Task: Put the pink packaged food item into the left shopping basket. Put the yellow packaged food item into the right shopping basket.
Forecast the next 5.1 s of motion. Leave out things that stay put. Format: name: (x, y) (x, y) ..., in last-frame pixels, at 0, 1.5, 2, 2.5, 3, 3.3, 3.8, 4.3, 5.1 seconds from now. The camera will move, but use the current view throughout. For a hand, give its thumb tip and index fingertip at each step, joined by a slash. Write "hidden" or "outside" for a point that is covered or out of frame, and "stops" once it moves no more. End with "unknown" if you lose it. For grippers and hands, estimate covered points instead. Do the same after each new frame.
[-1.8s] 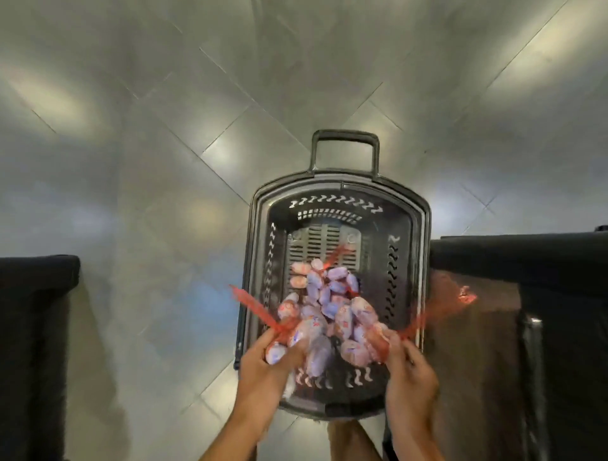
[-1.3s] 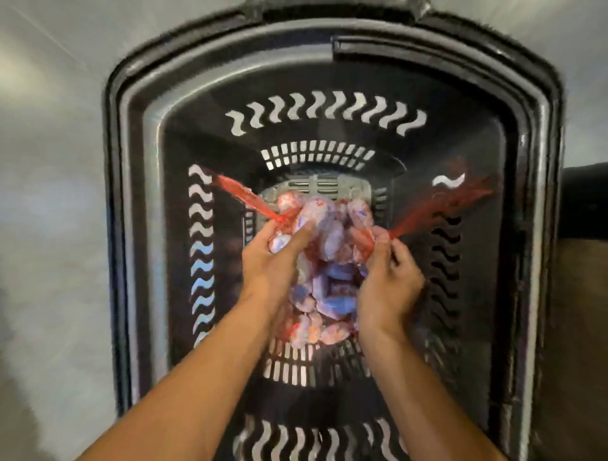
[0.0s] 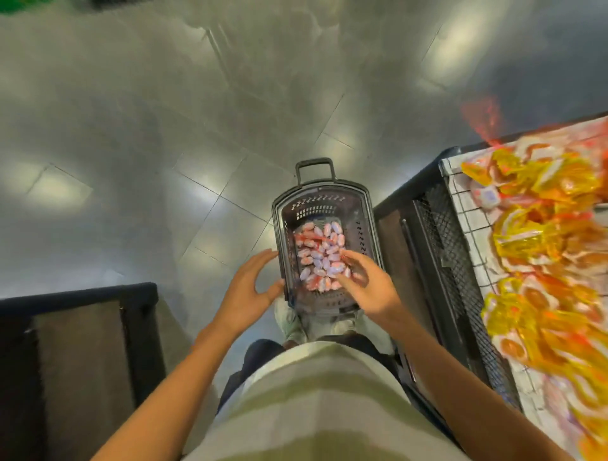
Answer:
net bag of yellow snack packets: hidden outside outside outside outside outside (538, 311) (481, 283) (560, 291)
net bag of yellow snack packets: hidden outside outside outside outside outside outside (571, 321) outside
left hand: (284, 282)/(279, 254) outside (603, 372)/(588, 335) (579, 365)/outside outside outside (527, 295)/(524, 285) (491, 270)/(460, 250) (571, 271)/(552, 257)
right hand: (339, 280)/(342, 257) outside outside outside outside outside outside (513, 341)/(556, 311) outside

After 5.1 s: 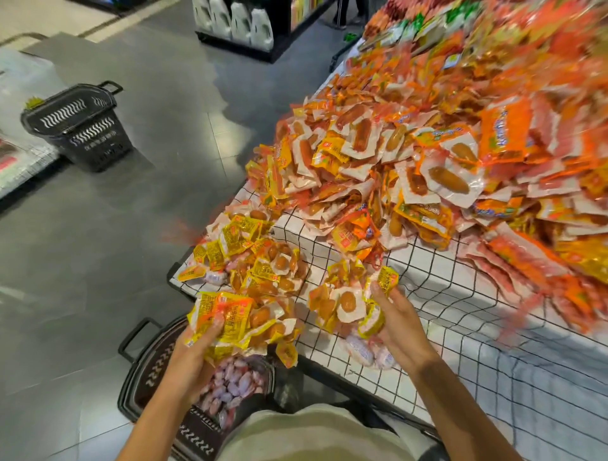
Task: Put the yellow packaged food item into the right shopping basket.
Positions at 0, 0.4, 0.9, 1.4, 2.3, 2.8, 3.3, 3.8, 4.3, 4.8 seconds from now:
net bag of yellow snack packets: (244, 325) (264, 317) (319, 310) (502, 450) outside outside outside outside outside outside
net bag of yellow snack packets: (351, 299) (379, 312) (472, 368) outside outside outside outside outside outside outside
left hand: (226, 316)/(232, 305) (242, 310)/(251, 293) (307, 307)/(295, 283) (498, 440)/(501, 415) outside outside outside outside outside outside
right hand: (374, 285)/(363, 279) (401, 302)/(392, 299) (510, 370)/(485, 367) outside outside outside outside outside outside outside

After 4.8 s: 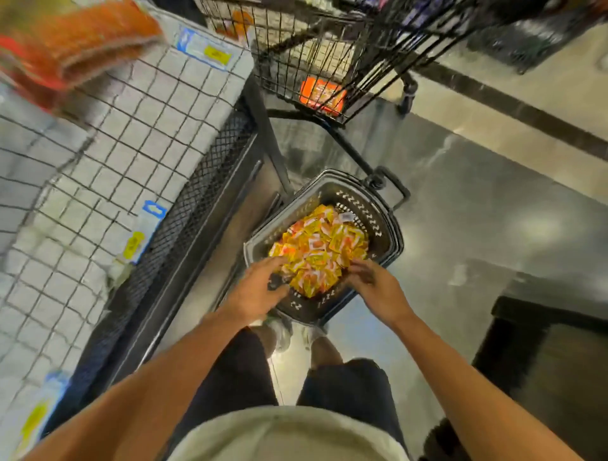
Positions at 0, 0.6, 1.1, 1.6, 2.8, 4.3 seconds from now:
left hand: (287, 287)/(286, 261) (262, 382)/(249, 331) outside outside outside outside
right hand: (350, 283)/(350, 268) (334, 352)/(331, 301) outside/(169, 427) outside outside outside

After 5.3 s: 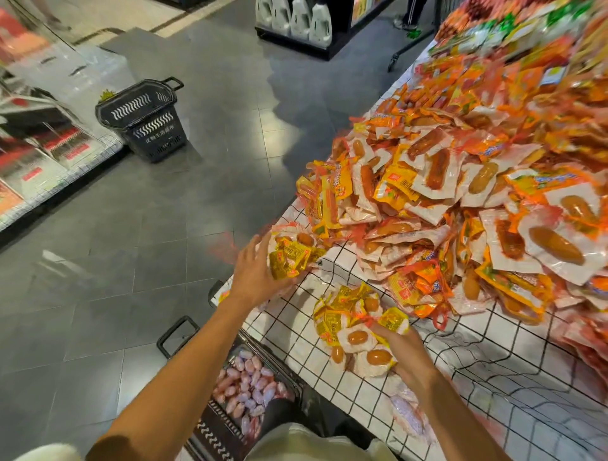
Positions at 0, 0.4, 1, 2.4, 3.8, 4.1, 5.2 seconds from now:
net bag of yellow snack packets: (359, 328) (360, 331) (363, 330) (371, 338) outside outside outside
net bag of yellow snack packets: (290, 253) (288, 253) (276, 235) (314, 290) outside outside outside
left hand: (296, 278)/(268, 234) (268, 271)/(268, 246) (277, 212)/(272, 204) (301, 316)/(308, 278) outside outside outside
right hand: (367, 325)/(366, 316) (370, 326)/(376, 319) (372, 325)/(378, 317) (380, 343)/(386, 328) outside outside unknown

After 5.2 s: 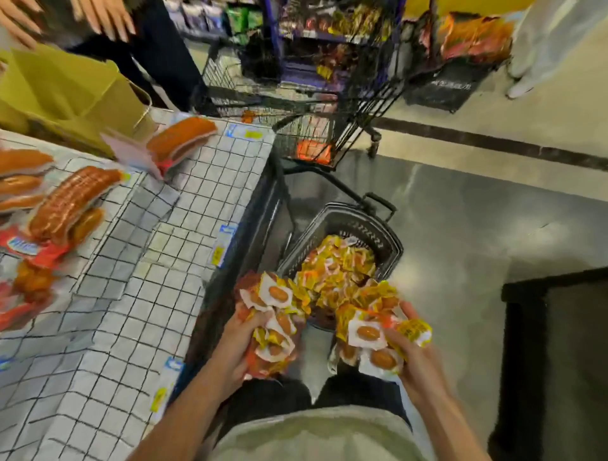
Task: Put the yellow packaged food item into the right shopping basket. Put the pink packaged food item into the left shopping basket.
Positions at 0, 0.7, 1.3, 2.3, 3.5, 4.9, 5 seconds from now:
net bag of yellow snack packets: (378, 329) (362, 268) (361, 254) (369, 231) hidden hidden hidden
net bag of yellow snack packets: (271, 321) (324, 258) (336, 243) (348, 225) hidden hidden hidden
left hand: (272, 318)/(272, 301) (327, 255)/(321, 254) (337, 244)/(335, 244) (329, 286)/(322, 267) outside outside outside
right hand: (382, 331)/(396, 302) (363, 270)/(368, 264) (357, 260)/(366, 261) (374, 284)/(371, 264) outside outside outside

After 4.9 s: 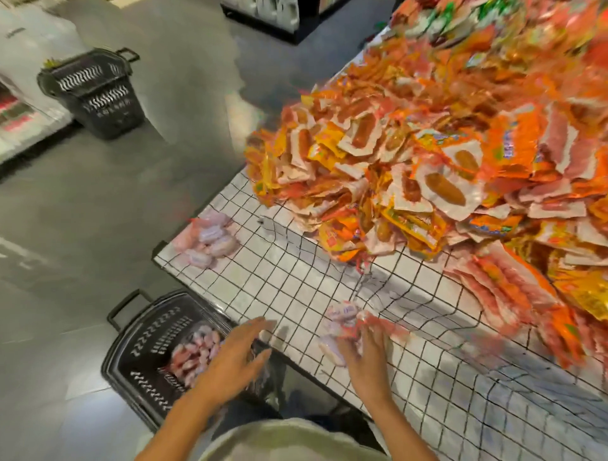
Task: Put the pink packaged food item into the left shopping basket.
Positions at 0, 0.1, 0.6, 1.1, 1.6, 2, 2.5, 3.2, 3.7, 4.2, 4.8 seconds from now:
red net bag of pink sausages: (344, 333) (340, 329) (335, 317) (264, 263) (251, 249) (259, 252) (289, 288) (173, 419) (78, 432) (156, 357) (166, 335)
red net bag of pink sausages: (209, 240) (209, 240) (209, 240) (209, 237) (222, 242) (213, 240) (206, 281) outside outside (156, 376) (169, 347)
left hand: (268, 352)/(273, 322) (262, 341)/(268, 313) (256, 305)/(263, 281) (187, 226)/(187, 228) (209, 209)/(216, 212) (181, 205)/(197, 210) (175, 252)/(193, 257) outside outside (133, 379)/(143, 370) (152, 348)/(163, 347)
right hand: (341, 335)/(356, 314) (343, 329)/(350, 313) (361, 310)/(347, 313) (293, 260)/(281, 267) (281, 250)/(265, 248) (289, 248)/(273, 247) (313, 260)/(295, 265) (200, 351)/(182, 374) (134, 392)/(136, 398) (192, 347)/(192, 354) (185, 329)/(182, 337)

